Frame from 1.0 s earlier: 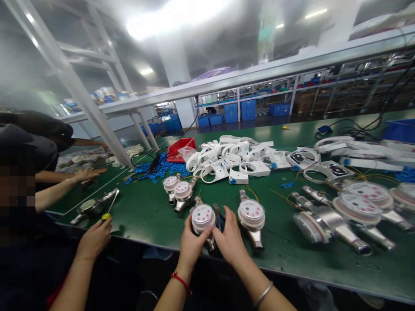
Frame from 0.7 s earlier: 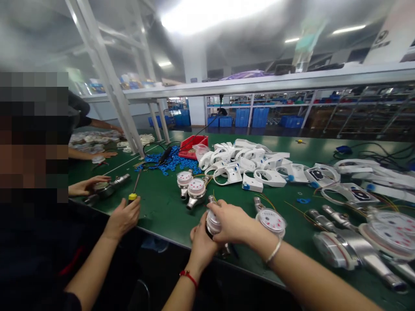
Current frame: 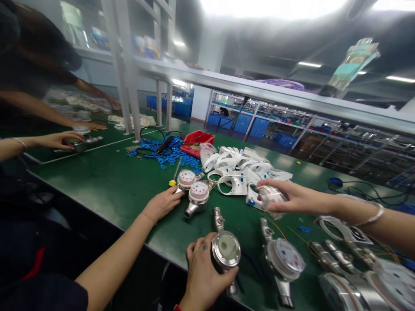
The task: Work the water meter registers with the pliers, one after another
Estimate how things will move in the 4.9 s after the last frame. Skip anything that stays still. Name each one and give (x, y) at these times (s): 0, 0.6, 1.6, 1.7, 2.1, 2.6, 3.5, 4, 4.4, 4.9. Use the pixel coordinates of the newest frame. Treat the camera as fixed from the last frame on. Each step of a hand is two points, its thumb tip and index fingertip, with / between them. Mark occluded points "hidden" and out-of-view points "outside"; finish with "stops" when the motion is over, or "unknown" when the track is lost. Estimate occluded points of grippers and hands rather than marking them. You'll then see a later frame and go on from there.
white round meter register: (271, 199) (236, 206) hidden hidden hidden hidden hidden hidden hidden hidden
steel water meter body: (226, 251) (227, 247) (227, 247) (227, 247) (227, 247) (231, 254) (219, 216) stops
white round meter register: (287, 257) (287, 257) (287, 257) (287, 257) (287, 257) (287, 257) (287, 257) (287, 257) (288, 262) (261, 263)
steel water meter body: (280, 273) (280, 273) (280, 273) (280, 273) (280, 273) (280, 273) (280, 273) (280, 273) (280, 281) (259, 280)
blue-handled pliers: (246, 268) (246, 268) (246, 268) (246, 268) (246, 268) (246, 268) (254, 262) (244, 297) outside (288, 293)
left hand: (196, 233)/(198, 217) (172, 230)/(174, 227) unknown
right hand: (263, 211)/(252, 193) (239, 196)/(226, 196) (168, 129)/(166, 133) (188, 134)/(185, 138) (360, 301)/(337, 278) outside/(328, 282) (260, 308)/(255, 286) outside/(251, 296) outside outside/(295, 284)

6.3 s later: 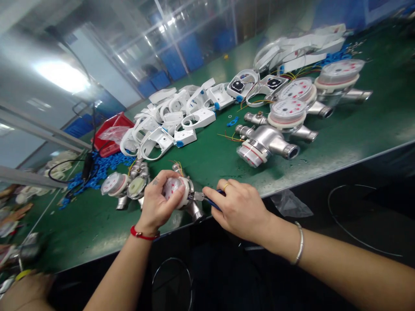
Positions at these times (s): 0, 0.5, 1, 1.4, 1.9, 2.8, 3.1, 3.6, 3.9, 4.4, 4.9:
white round meter register: (174, 190) (179, 189) (184, 191) (174, 200) (174, 207) (180, 181) (177, 181) (180, 181) stops
steel water meter body: (189, 199) (193, 198) (199, 199) (190, 205) (190, 209) (194, 190) (193, 189) (196, 190) (197, 188) (196, 189) (198, 186)
blue-handled pliers: (207, 200) (209, 197) (217, 191) (212, 194) (203, 191) (227, 191) (217, 188) (214, 179) (211, 175) (211, 178) (218, 165)
left hand: (183, 186)/(181, 180) (184, 180)/(183, 179) (192, 205)/(200, 177) (178, 211)/(180, 185) (174, 218)/(180, 193) (190, 168)/(189, 168) (184, 187)/(185, 168) (182, 179)/(187, 169) (185, 180)/(189, 170) (192, 192)/(189, 169) (190, 184)/(193, 167)
right hand: (214, 205)/(206, 193) (217, 198)/(209, 192) (225, 201)/(210, 194) (221, 198)/(210, 190) (213, 190)/(208, 190) (234, 198)/(227, 187) (221, 195)/(213, 183) (217, 183)/(214, 177) (218, 177)/(212, 172) (215, 181)/(206, 175) (225, 173)/(219, 166)

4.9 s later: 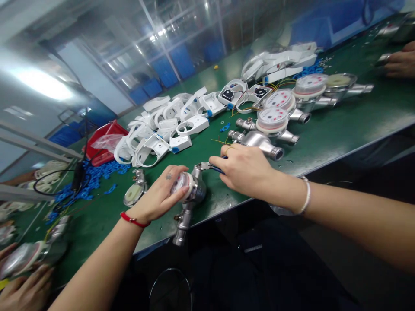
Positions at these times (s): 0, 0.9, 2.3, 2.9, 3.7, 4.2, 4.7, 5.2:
steel water meter body: (195, 189) (196, 198) (200, 187) (200, 186) (190, 187) (188, 192) stops
blue-handled pliers: (213, 168) (212, 189) (215, 190) (223, 198) (204, 185) (206, 202) (205, 197) (207, 195)
left hand: (187, 187)/(190, 170) (186, 168)/(186, 175) (198, 190)/(190, 167) (198, 190)/(189, 168) (180, 175)/(184, 171) (184, 177)/(181, 168) (184, 176)/(180, 169) (187, 178)/(182, 172)
right hand: (220, 175)/(214, 169) (216, 196)/(206, 185) (214, 193)/(208, 185) (226, 205)/(224, 195) (207, 189)/(205, 179) (212, 207)/(210, 202) (210, 200)/(208, 195) (215, 198)/(212, 196)

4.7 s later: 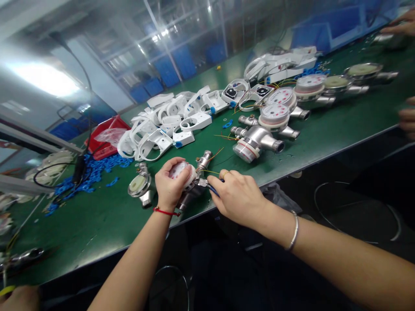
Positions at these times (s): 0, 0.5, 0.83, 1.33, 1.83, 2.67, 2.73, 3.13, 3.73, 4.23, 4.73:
white round meter register: (182, 174) (184, 175) (177, 177) (173, 180) (172, 181) (171, 182) (172, 181) (171, 178) (186, 176) (191, 178) (190, 178)
steel water meter body: (194, 184) (196, 182) (189, 182) (183, 186) (184, 186) (186, 186) (187, 186) (185, 184) (196, 189) (200, 191) (200, 190)
blue-handled pliers: (210, 187) (212, 184) (208, 189) (203, 190) (205, 190) (204, 190) (205, 189) (206, 191) (215, 190) (220, 188) (220, 188)
left hand: (190, 166)/(185, 161) (193, 168)/(187, 163) (184, 169)/(180, 165) (179, 173)/(175, 168) unknown
right hand: (215, 188)/(212, 184) (220, 187)/(216, 186) (211, 194)/(203, 187) (208, 197)/(198, 188) (208, 194)/(202, 186) (206, 197)/(198, 195) (206, 196)/(197, 194) (209, 194)/(202, 186) (221, 192)/(216, 188) (225, 190)/(216, 181) (225, 191)/(217, 181)

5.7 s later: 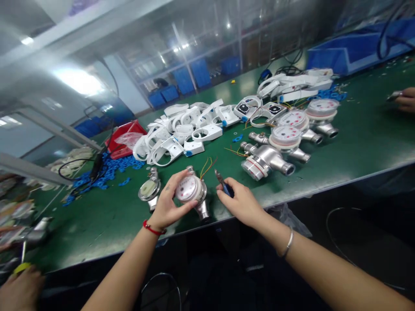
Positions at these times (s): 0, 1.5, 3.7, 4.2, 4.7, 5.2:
steel water meter body: (149, 189) (149, 189) (145, 195) (130, 199) (107, 206) (107, 206)
white round meter register: (188, 189) (139, 198) hidden hidden hidden hidden
steel water meter body: (199, 200) (172, 183) (169, 188) (151, 190) (130, 193) (130, 193)
blue-handled pliers: (224, 185) hidden (220, 179) (220, 179) (220, 179) (171, 200)
steel water meter with white register: (260, 162) (260, 162) (260, 162) (260, 162) (256, 160) (219, 176)
left hand: (198, 200)/(191, 172) (69, 212)/(61, 202) (136, 193)/(115, 186) unknown
right hand: (221, 192)/(220, 192) (127, 205)/(137, 193) (163, 208)/(165, 170) unknown

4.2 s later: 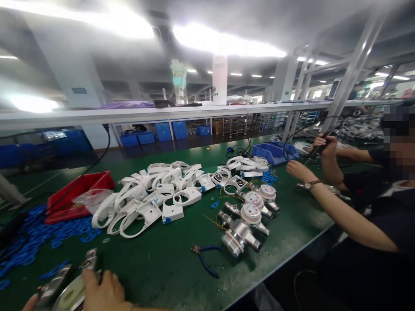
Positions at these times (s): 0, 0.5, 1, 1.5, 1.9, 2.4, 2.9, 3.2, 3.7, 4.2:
steel water meter body: (61, 310) outside stops
steel water meter body: (114, 284) (81, 296) stops
blue-handled pliers: (204, 256) (204, 256) (143, 299) (222, 294) (239, 270) (233, 266) (196, 305) (195, 308) (194, 306) (193, 302)
steel water meter with white register: (237, 237) (235, 235) (208, 257) (191, 262) (200, 262) (167, 298) (163, 298) (168, 295) (169, 294) (171, 291)

